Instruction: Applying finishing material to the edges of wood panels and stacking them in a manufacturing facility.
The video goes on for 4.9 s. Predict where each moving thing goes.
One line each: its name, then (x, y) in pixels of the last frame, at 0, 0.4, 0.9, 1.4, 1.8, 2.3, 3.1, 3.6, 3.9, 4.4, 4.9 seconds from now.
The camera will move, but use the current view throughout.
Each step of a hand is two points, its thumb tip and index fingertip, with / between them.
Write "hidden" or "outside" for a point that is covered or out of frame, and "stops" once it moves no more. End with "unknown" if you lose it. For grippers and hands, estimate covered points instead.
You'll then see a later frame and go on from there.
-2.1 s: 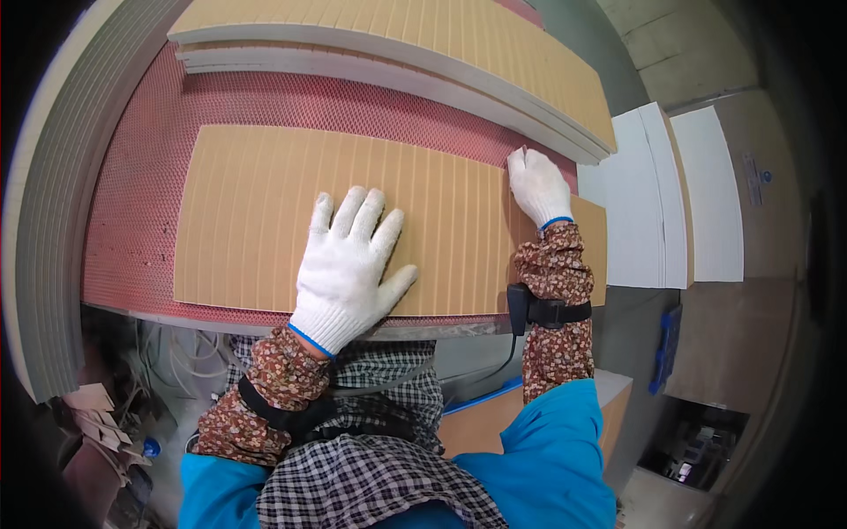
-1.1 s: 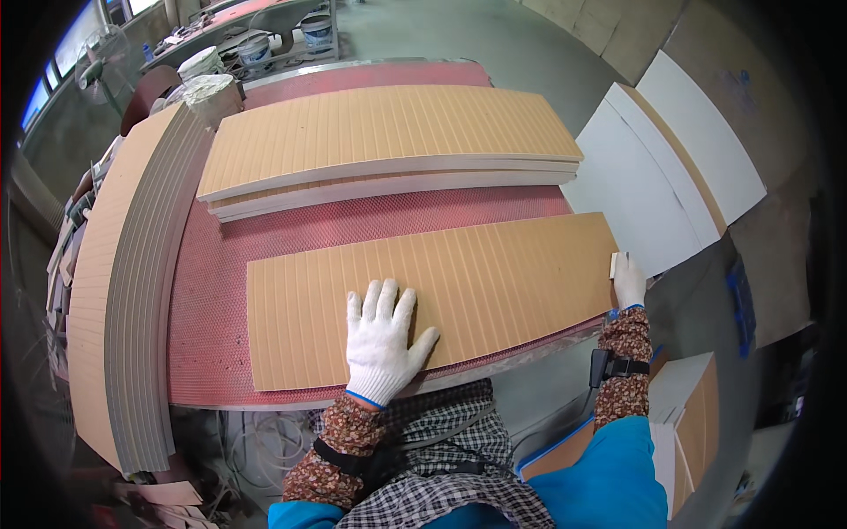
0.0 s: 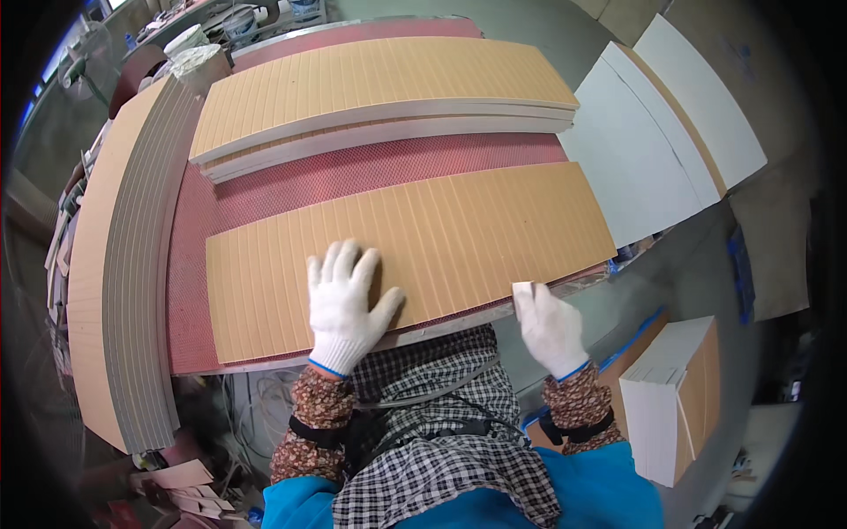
small folded white sandpaper: (523, 288) (514, 300) (475, 179) (500, 237) (515, 286) (473, 160) (529, 294) (522, 270) (489, 181) (506, 232) (516, 249)
tan grooved wood panel: (417, 254) (407, 258) (390, 264) stops
left hand: (391, 294)/(369, 254) (436, 289)/(415, 248) stops
right hand: (528, 299)/(525, 283) (515, 313)/(515, 291) (472, 179)/(489, 193) (495, 238)/(511, 252) (511, 285)/(525, 300) (468, 160)/(487, 172) (524, 295)/(538, 307) (517, 268)/(534, 283) (484, 179)/(502, 195) (502, 235)/(518, 245) (512, 250)/(527, 262)

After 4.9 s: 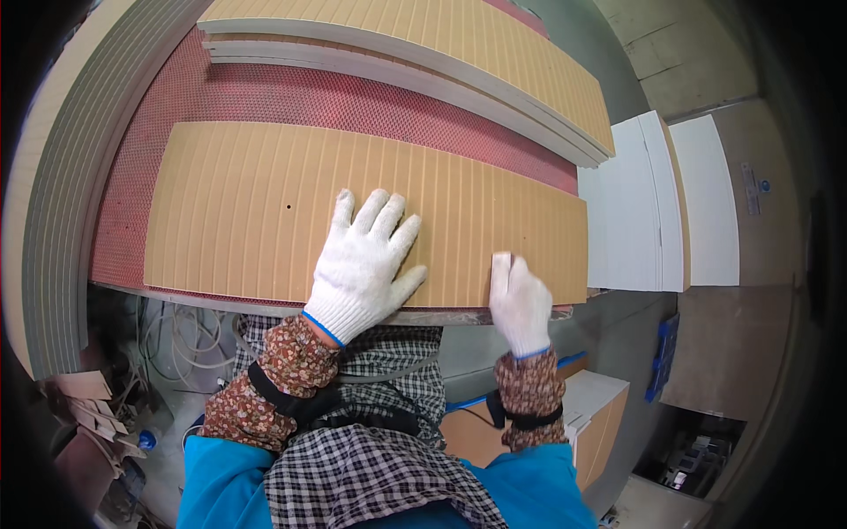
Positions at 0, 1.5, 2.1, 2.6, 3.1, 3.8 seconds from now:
small folded white sandpaper: (502, 259) (508, 285) (514, 160) (505, 305) (510, 192) (512, 283)
right hand: (499, 259)/(505, 275) (504, 287)/(510, 297) (509, 158)/(516, 175) (502, 303)/(507, 316) (510, 190)/(514, 210) (512, 281)/(514, 296)

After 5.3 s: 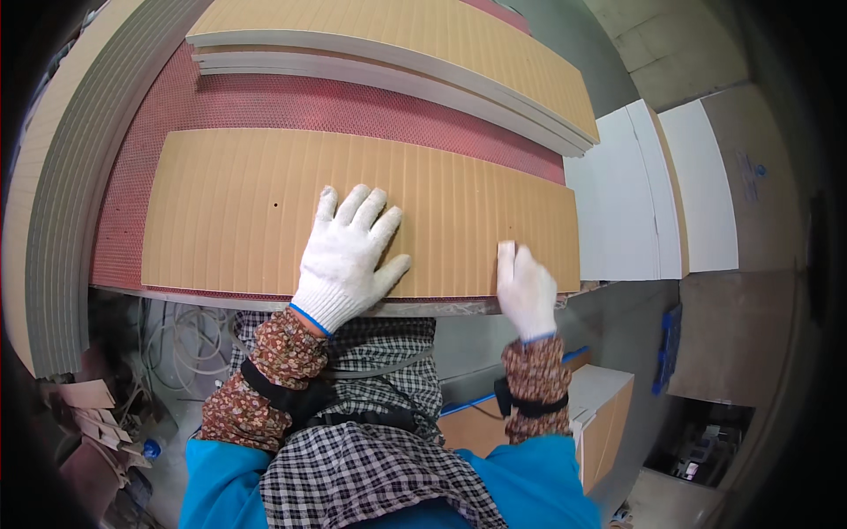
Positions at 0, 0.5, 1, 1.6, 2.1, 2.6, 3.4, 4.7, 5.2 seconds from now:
small folded white sandpaper: (507, 247) (507, 240) (498, 163) (513, 301) (515, 298) (515, 243) (512, 260) (545, 225) (560, 239)
tan grooved wood panel: (368, 217) (369, 218) (361, 220) (369, 216) (369, 218) (369, 220) hidden (407, 227) (409, 216)
right hand: (504, 246)/(509, 263) (505, 237)/(510, 257) (501, 163)/(506, 180) (513, 298)/(515, 313) (513, 297)/(515, 311) (513, 239)/(519, 256) (512, 259)/(517, 275) (544, 223)/(536, 236) (564, 238)/(551, 245)

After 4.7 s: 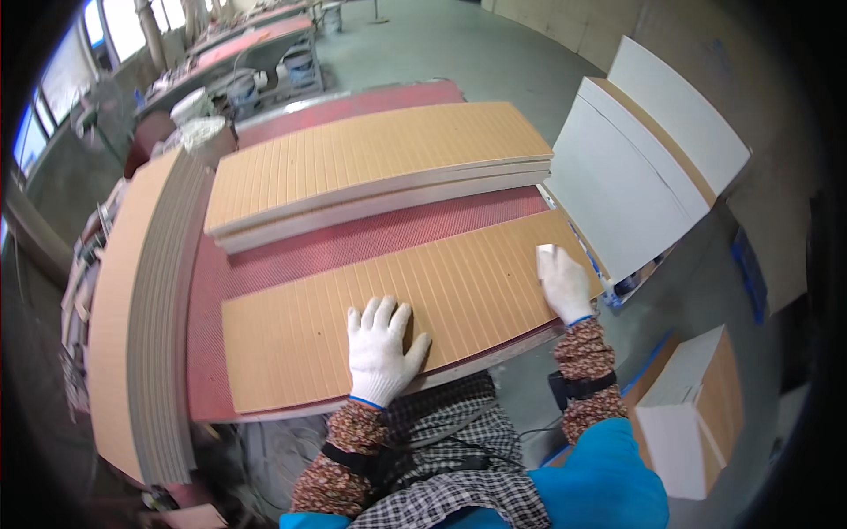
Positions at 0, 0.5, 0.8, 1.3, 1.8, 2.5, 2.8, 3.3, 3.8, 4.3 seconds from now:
small folded white sandpaper: (545, 250) (572, 252) (569, 254) (569, 258) (527, 327) (492, 229) (489, 221) (535, 323) (493, 209) (536, 312)
tan grooved wood panel: (421, 311) (423, 302) (422, 300) (421, 297) (424, 301) (401, 309) (400, 307) (394, 306) stops
left hand: (423, 339)/(404, 308) (408, 333)/(391, 306) (405, 330)/(388, 304) (412, 333)/(394, 301) (474, 339)/(458, 299) (483, 344)/(464, 302) stops
right hand: (541, 249)/(545, 263) (573, 250)/(568, 261) (570, 251)/(567, 263) (569, 259)/(571, 269) (524, 330)/(532, 337) (491, 227)/(504, 239) (490, 220)/(501, 232) (531, 319)/(543, 330) (487, 210)/(500, 219) (530, 307)/(542, 315)

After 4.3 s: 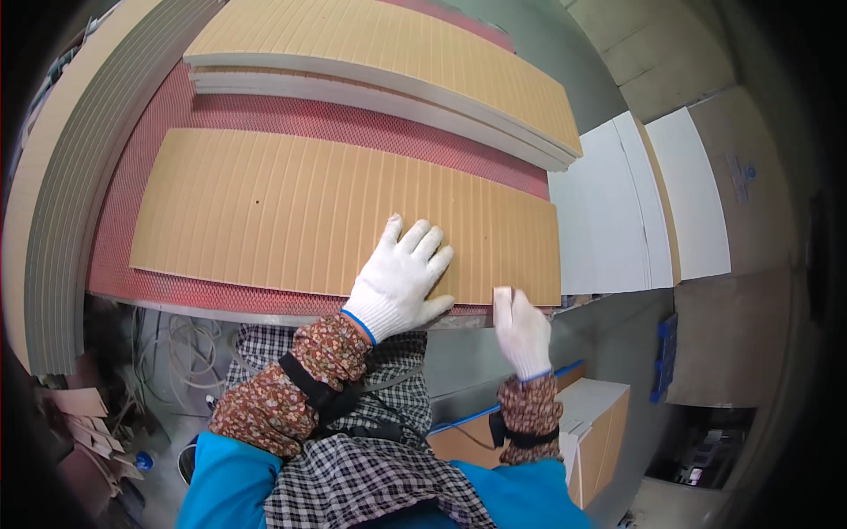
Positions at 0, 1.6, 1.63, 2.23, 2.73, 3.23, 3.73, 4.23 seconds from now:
small folded white sandpaper: (503, 294) (504, 294) (504, 303) (510, 179) (506, 258) (515, 306) (514, 239) (514, 192)
right hand: (502, 287)/(504, 299) (503, 288)/(508, 300) (501, 303)/(507, 312) (510, 174)/(513, 190) (504, 257)/(508, 274) (514, 304)/(517, 319) (515, 235)/(517, 254) (511, 190)/(514, 204)

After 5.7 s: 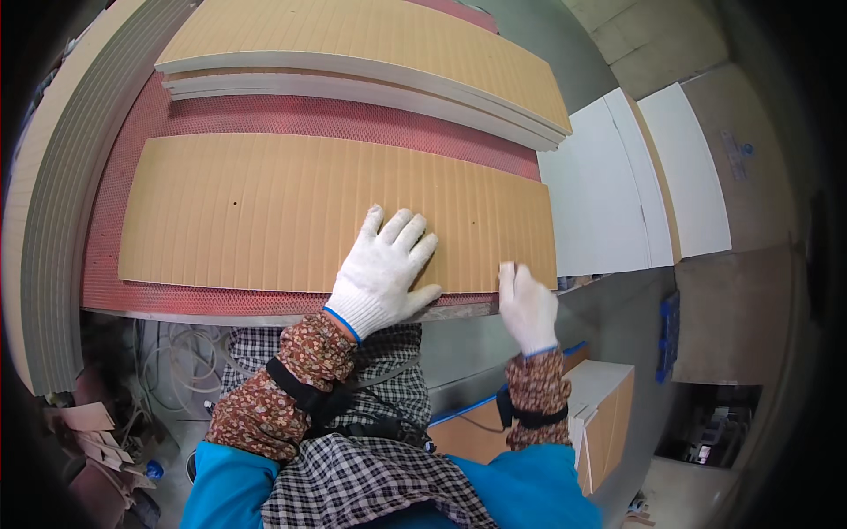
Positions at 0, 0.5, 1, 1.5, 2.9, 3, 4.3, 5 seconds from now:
small folded white sandpaper: (507, 268) (517, 293) (512, 205) (507, 196) (516, 259) (518, 269) (515, 170) (523, 281)
right hand: (506, 266)/(512, 283) (516, 291)/(519, 305) (512, 202)/(516, 218) (507, 194)/(512, 211) (518, 247)/(520, 262) (520, 259)/(522, 275) (512, 169)/(517, 182) (524, 275)/(527, 292)

